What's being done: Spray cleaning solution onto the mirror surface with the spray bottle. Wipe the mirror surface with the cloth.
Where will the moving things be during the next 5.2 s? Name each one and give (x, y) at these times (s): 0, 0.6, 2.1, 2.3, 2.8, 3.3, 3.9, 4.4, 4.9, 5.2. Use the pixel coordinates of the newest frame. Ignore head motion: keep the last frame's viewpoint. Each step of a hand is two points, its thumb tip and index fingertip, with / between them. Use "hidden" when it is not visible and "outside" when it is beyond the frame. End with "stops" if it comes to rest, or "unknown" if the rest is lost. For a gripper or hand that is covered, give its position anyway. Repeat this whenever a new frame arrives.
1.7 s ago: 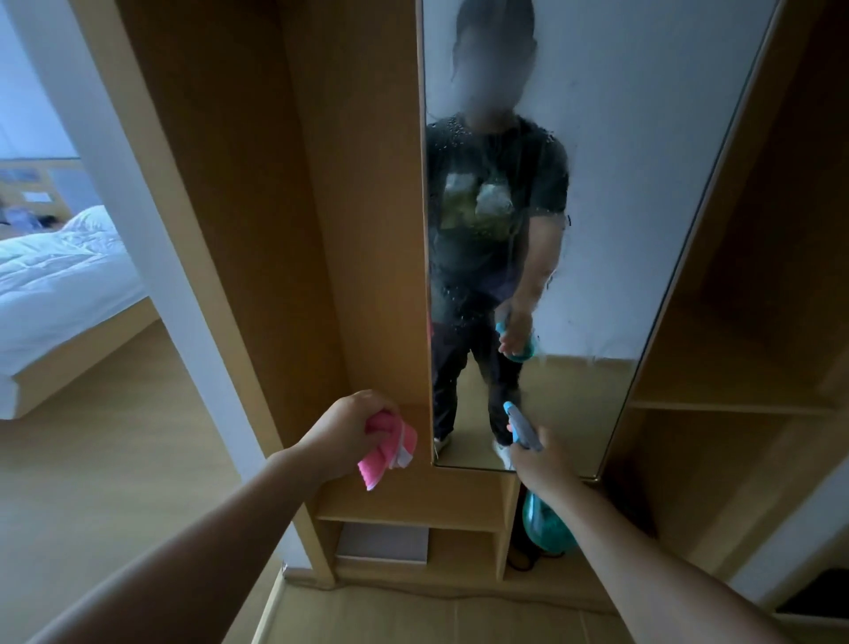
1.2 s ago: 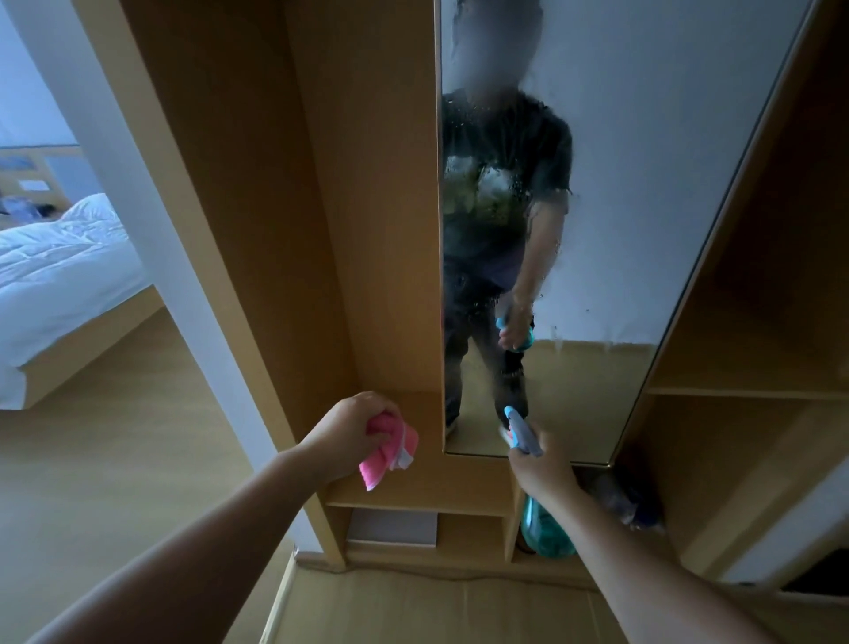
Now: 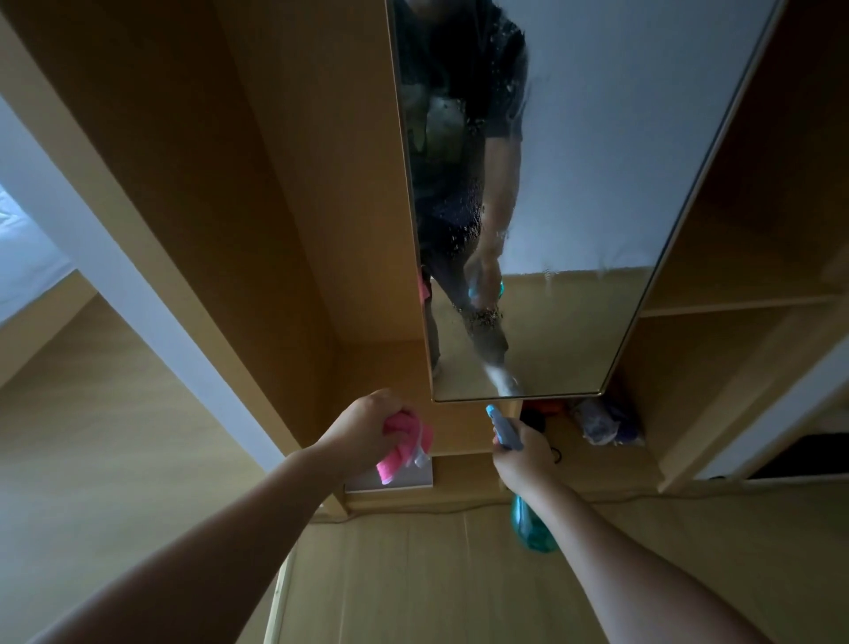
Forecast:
teal spray bottle: (528, 499) (586, 505) (809, 291) (802, 275) (825, 251) (847, 229) (763, 228) (732, 227) (762, 217) (754, 207)
pink cloth: (403, 444) (455, 436) (662, 380) (663, 383) (686, 360) (762, 334) (753, 302) (762, 283) (781, 265) outside
left hand: (399, 424)/(417, 424) (443, 420)/(468, 425) (723, 346)/(707, 310) (762, 351)/(727, 271) (807, 325)/(789, 253) (845, 293)/(797, 232) (758, 294)/(759, 281) (750, 277)/(784, 253) (776, 253)/(790, 232) (836, 194)/(839, 171)
right hand: (499, 445)/(491, 438) (557, 449)/(550, 440) (761, 235)/(805, 237) (764, 213)/(768, 215) (824, 207)/(822, 194) (838, 231)/(844, 219) (756, 232)/(750, 222) (728, 230)/(725, 223) (770, 230)/(766, 213) outside

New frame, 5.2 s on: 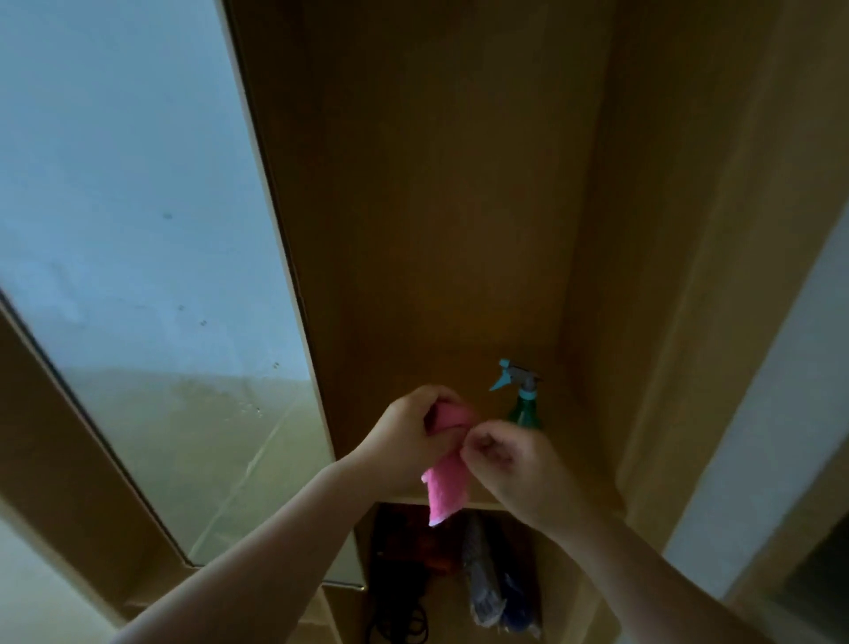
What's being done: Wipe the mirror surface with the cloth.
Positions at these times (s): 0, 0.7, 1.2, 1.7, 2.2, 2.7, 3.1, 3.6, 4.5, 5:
pink cloth: (448, 465) (293, 459) (38, 520) (40, 489) outside outside outside outside outside outside
left hand: (461, 429)/(465, 404) (207, 394)/(221, 377) outside (40, 490)/(80, 480) outside outside outside outside outside outside
right hand: (458, 453)/(456, 453) (349, 413)/(317, 397) (66, 453)/(32, 476) outside outside outside outside outside outside outside

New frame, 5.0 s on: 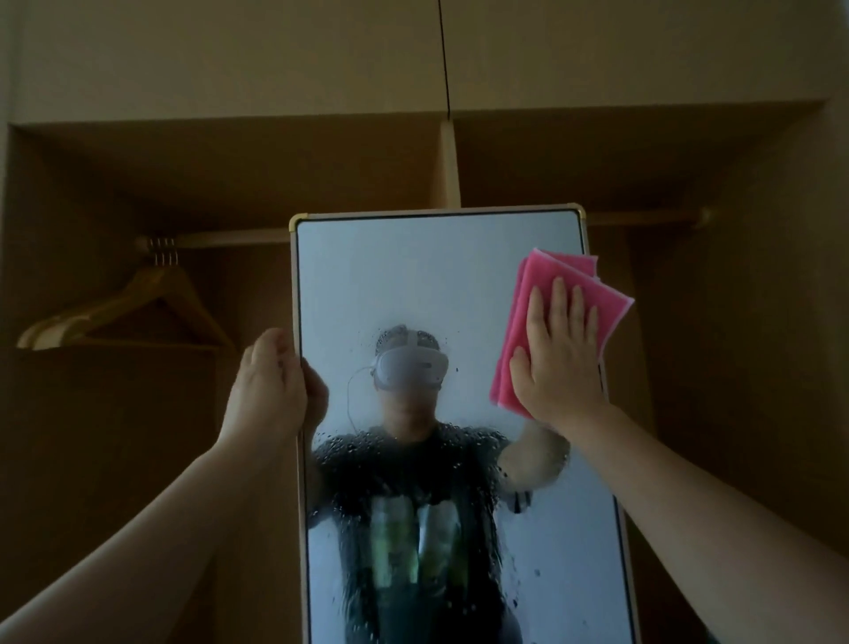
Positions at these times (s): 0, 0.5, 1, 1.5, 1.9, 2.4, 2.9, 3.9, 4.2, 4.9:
pink cloth: (557, 325) (552, 295) (545, 273) (546, 340) (540, 383) (531, 355) (505, 276) (470, 418) (470, 405) (438, 279)
left hand: (290, 355)/(289, 335) (300, 367)/(295, 334) (304, 365)/(310, 350) (305, 371)/(299, 337) (304, 370)/(296, 336) (302, 367)/(293, 334) (304, 367)/(296, 334) (300, 370)/(293, 334) (306, 370)/(298, 335) (309, 371)/(301, 334)
right hand: (520, 337)/(537, 294) (510, 290)/(522, 253) (509, 271)/(518, 234) (511, 344)/(519, 306) (504, 388)/(508, 346) (496, 351)/(498, 311) (467, 265)/(472, 229) (434, 433)/(429, 382) (437, 415)/(424, 367) (404, 279)/(401, 239)

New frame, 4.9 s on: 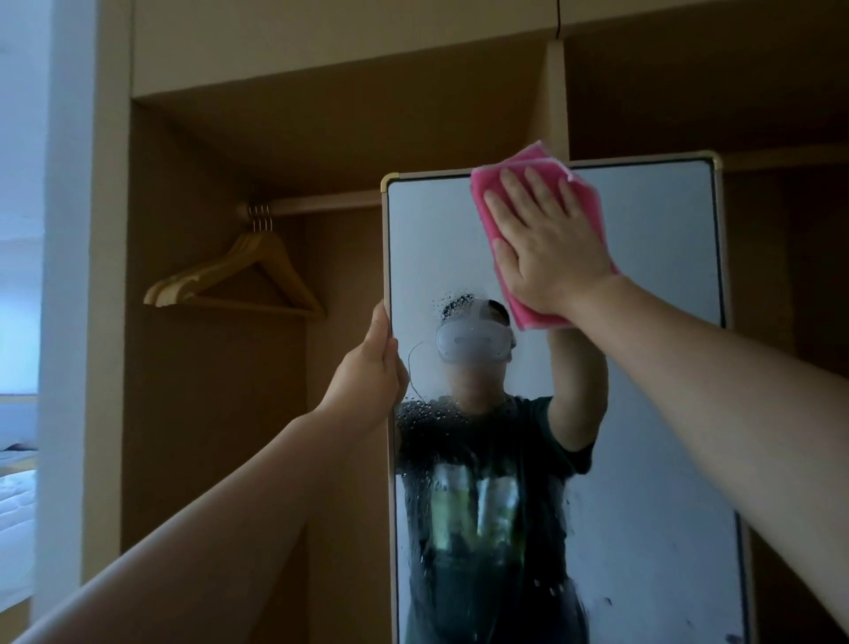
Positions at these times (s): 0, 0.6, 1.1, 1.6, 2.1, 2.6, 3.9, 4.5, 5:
pink cloth: (537, 236) (523, 272) (498, 406) (492, 399) (451, 273) (440, 251) (437, 366) (436, 361) (434, 419)
left hand: (392, 336)/(384, 297) (392, 337)/(388, 298) (391, 339)/(391, 297) (388, 350)/(399, 314) (385, 358)/(395, 311) (385, 361)/(391, 316) (383, 517)/(404, 518) (392, 573)/(410, 578) (393, 573)/(414, 563)
right hand: (497, 237)/(495, 191) (479, 279)/(478, 231) (453, 422)/(449, 366) (450, 408)/(437, 356) (406, 276)/(402, 233) (393, 256)/(397, 210) (392, 373)/(395, 320) (389, 366)/(396, 314) (389, 428)/(400, 375)

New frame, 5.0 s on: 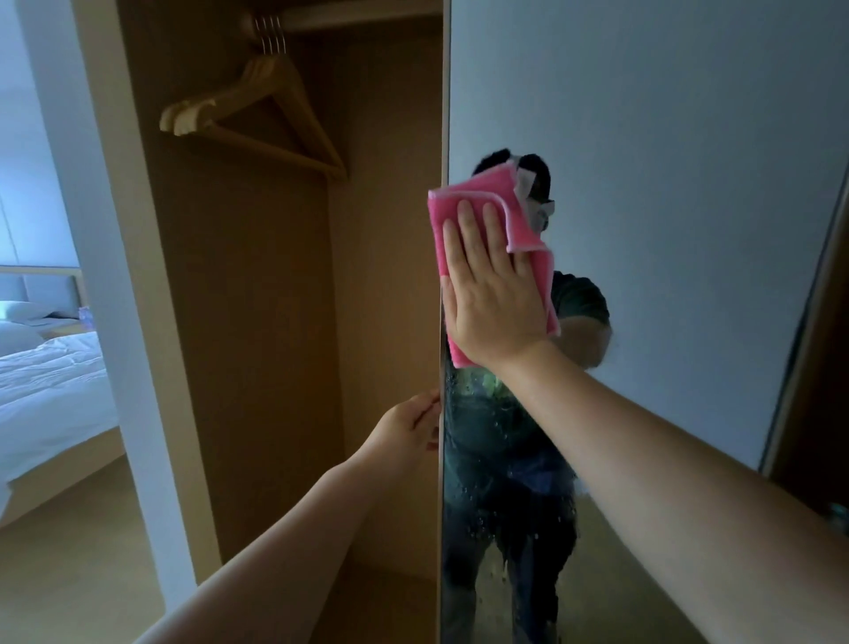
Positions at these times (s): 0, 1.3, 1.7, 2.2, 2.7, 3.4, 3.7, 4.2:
pink cloth: (491, 262) (489, 402) (512, 349) (538, 291) (550, 393) (575, 403) (638, 319) (687, 325)
left hand: (440, 402)/(460, 395) (438, 395)/(455, 404) (443, 369)/(460, 392) (440, 366)/(448, 409) (440, 365)/(442, 416) (439, 364)/(446, 408) stops
right hand: (443, 270)/(456, 214) (446, 418)/(450, 364) (471, 357)/(467, 306) (500, 300)/(500, 245) (507, 408)/(512, 357) (549, 414)/(538, 366) (598, 323)/(603, 270) (646, 322)/(667, 269)

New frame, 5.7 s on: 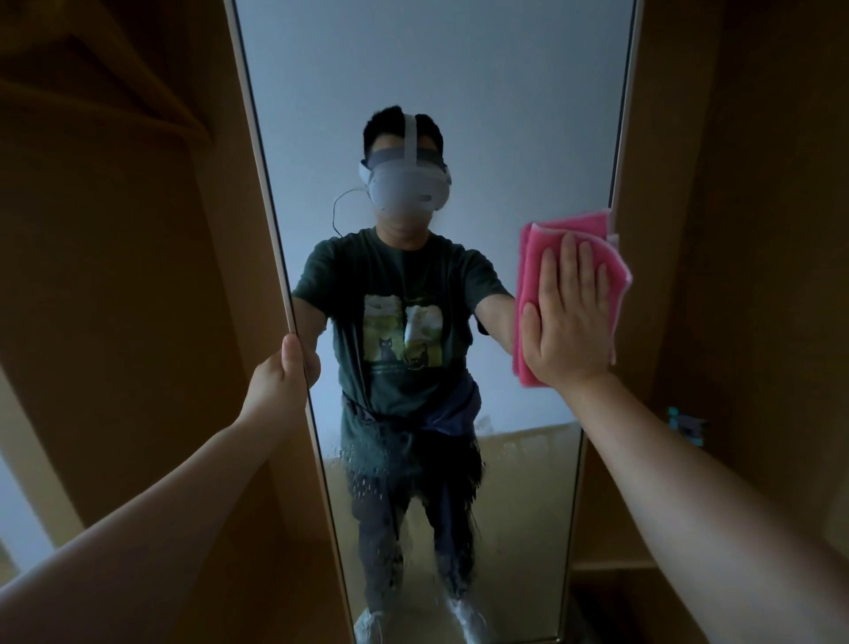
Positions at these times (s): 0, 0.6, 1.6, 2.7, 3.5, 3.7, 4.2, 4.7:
pink cloth: (570, 295) (562, 359) (563, 363) (558, 430) (548, 503) (535, 470) (532, 400) (507, 471)
left hand: (289, 333)/(312, 377) (299, 380)/(332, 390) (310, 436)/(333, 441) (323, 486)/(330, 473) (315, 493)/(343, 502) stops
right hand: (530, 293)/(552, 243) (526, 362)/(548, 315) (522, 361)/(545, 314) (524, 432)/(537, 386) (514, 502)/(521, 457) (503, 473)/(505, 428) (496, 400)/(503, 353) (478, 478)/(479, 433)

